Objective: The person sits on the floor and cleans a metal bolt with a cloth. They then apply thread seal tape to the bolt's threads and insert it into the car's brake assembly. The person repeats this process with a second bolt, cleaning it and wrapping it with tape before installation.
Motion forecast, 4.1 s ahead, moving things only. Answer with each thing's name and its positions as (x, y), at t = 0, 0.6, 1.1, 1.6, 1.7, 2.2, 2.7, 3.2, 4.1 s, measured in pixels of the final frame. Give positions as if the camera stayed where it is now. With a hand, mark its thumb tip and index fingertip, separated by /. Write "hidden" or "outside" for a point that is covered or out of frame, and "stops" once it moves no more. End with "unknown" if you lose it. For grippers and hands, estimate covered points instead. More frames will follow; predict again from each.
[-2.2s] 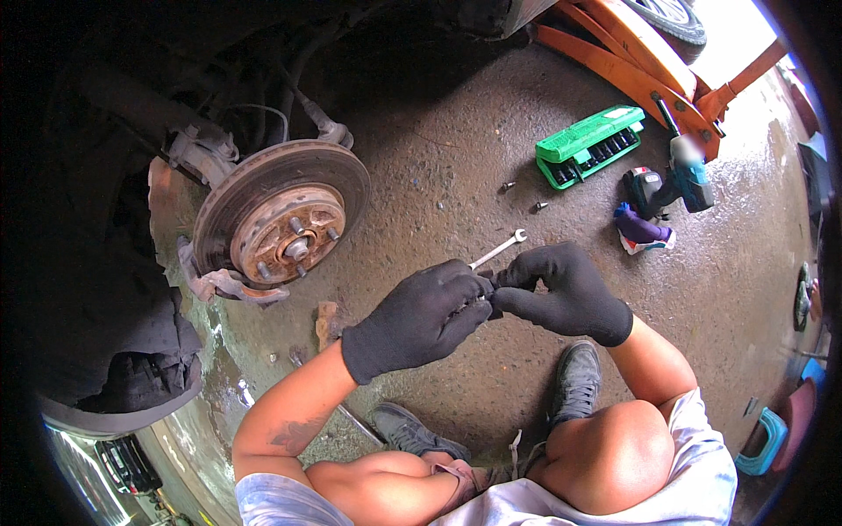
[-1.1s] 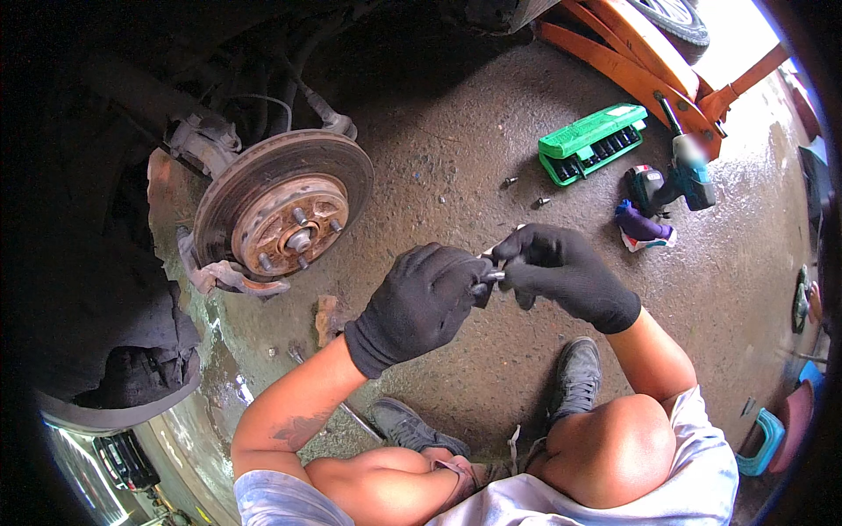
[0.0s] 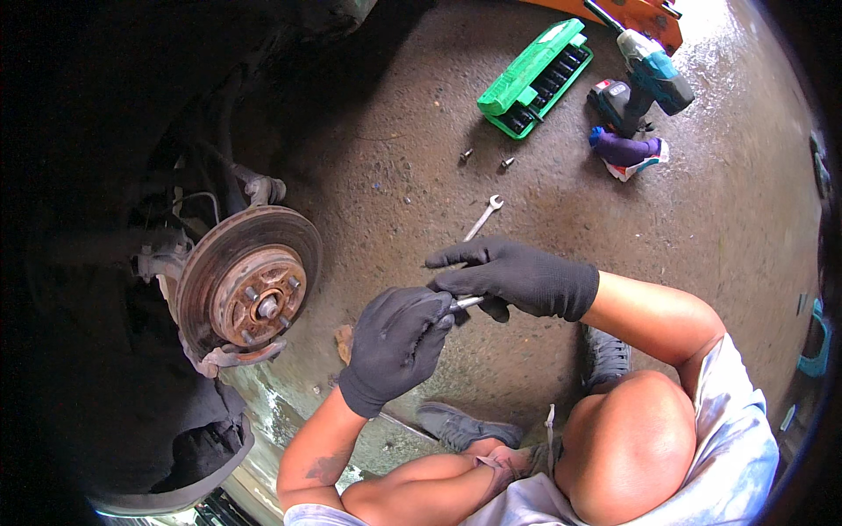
metal caliper slide pin bolt: (463, 304) (448, 284) (423, 292) (437, 292) (440, 292) (454, 292) (465, 284) (475, 307) (456, 315)
roll of black tape: hidden (440, 245) (455, 305) (460, 303) (466, 309) (507, 308) (481, 282) (465, 263) (450, 275)
left hand: (443, 323)/(443, 302) (436, 304)/(431, 292) (433, 297)/(424, 282) (438, 300)/(440, 281) (437, 298)/(442, 285) (424, 295)/(451, 312) (445, 293)/(454, 313) (469, 321)/(459, 316) (446, 333)/(440, 325)
right hand: (444, 285)/(432, 272) (450, 261)/(432, 204) (481, 333)/(434, 269) (483, 336)/(442, 270) (490, 347)/(449, 281) (499, 331)/(476, 296) (491, 307)/(457, 254) (510, 297)/(450, 229) (535, 274)/(517, 294)

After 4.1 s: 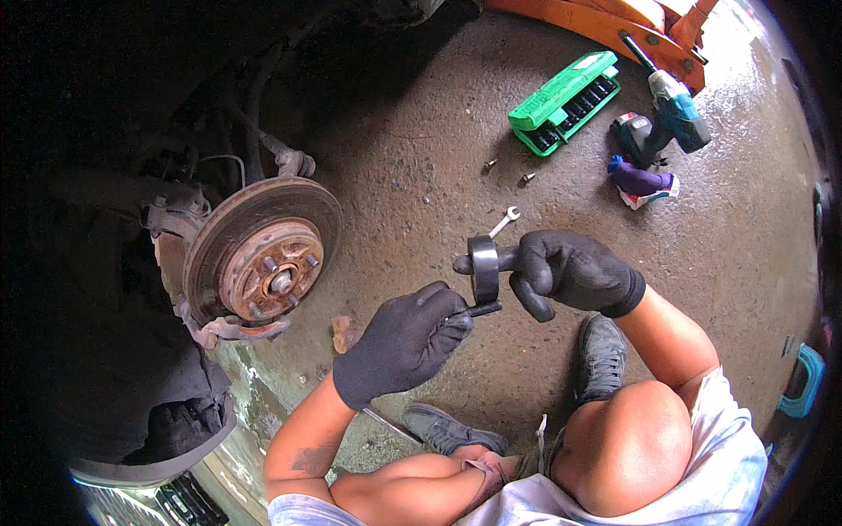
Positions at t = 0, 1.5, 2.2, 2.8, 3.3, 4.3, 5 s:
metal caliper slide pin bolt: (476, 312) hidden hidden (490, 425) (477, 385) (452, 311) (448, 296)
roll of black tape: (483, 270) hidden hidden (642, 295) hidden hidden (584, 153)
left hand: (465, 328)/(459, 320) (486, 308)/(492, 298) (492, 306)/(488, 320) (525, 434)/(494, 420) (412, 425)/(415, 437) (411, 289)/(462, 275) (398, 274)/(456, 265)
right hand: (567, 275)/(541, 296) (507, 322)/(483, 294) (518, 320)/(510, 300) (536, 426)/(533, 403) (588, 315)/(592, 307) (556, 169)/(563, 121) (473, 296)/(475, 288)

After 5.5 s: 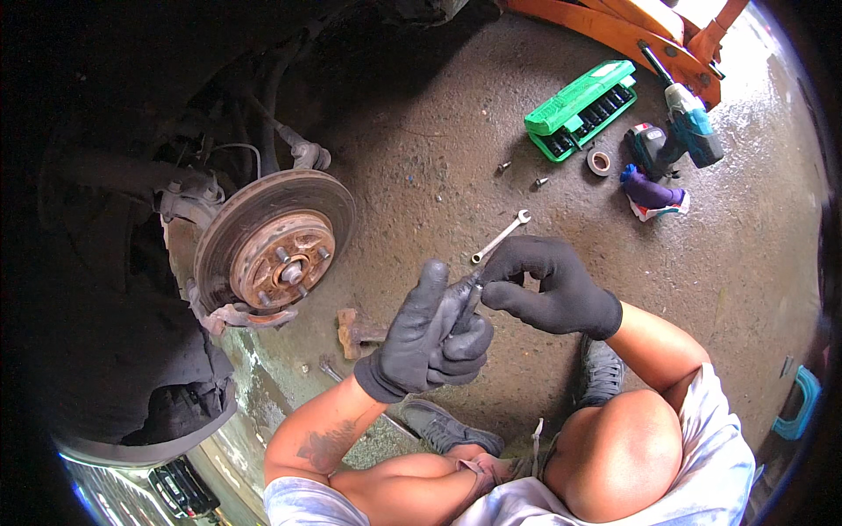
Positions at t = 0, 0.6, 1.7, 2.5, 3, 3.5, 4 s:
metal caliper slide pin bolt: (470, 304) (468, 357) (473, 309) (486, 334) (494, 350) (483, 339) (474, 328)
left hand: (427, 259)/(503, 284) (439, 292)/(537, 313) (462, 316)/(439, 367) (506, 347)/(490, 388) (488, 348)/(459, 391) (497, 323)/(471, 371) (508, 349)/(483, 352)
right hand: (487, 300)/(489, 288) (489, 350)/(464, 328) (513, 288)/(493, 243) (511, 319)/(480, 339) (520, 346)/(494, 334) (499, 326)/(484, 311) (492, 308)/(465, 288)

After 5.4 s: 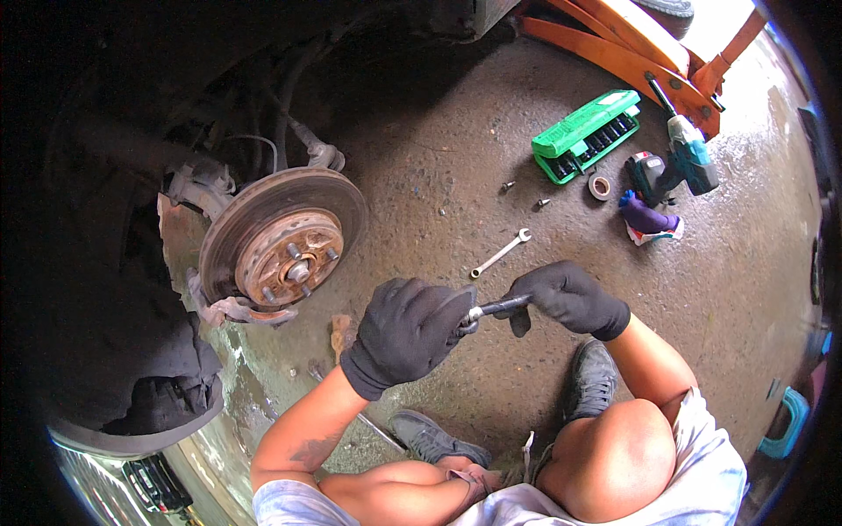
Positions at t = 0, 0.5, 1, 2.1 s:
metal caliper slide pin bolt: (497, 308) (501, 309) (496, 307) (538, 190)
left hand: (459, 327)/(468, 292) (446, 333)/(469, 308) (460, 332)/(472, 301) (476, 341)/(469, 298)
right hand: (527, 292)/(501, 311) (541, 288)/(495, 275) (507, 321)/(495, 287) (548, 199)/(550, 194)

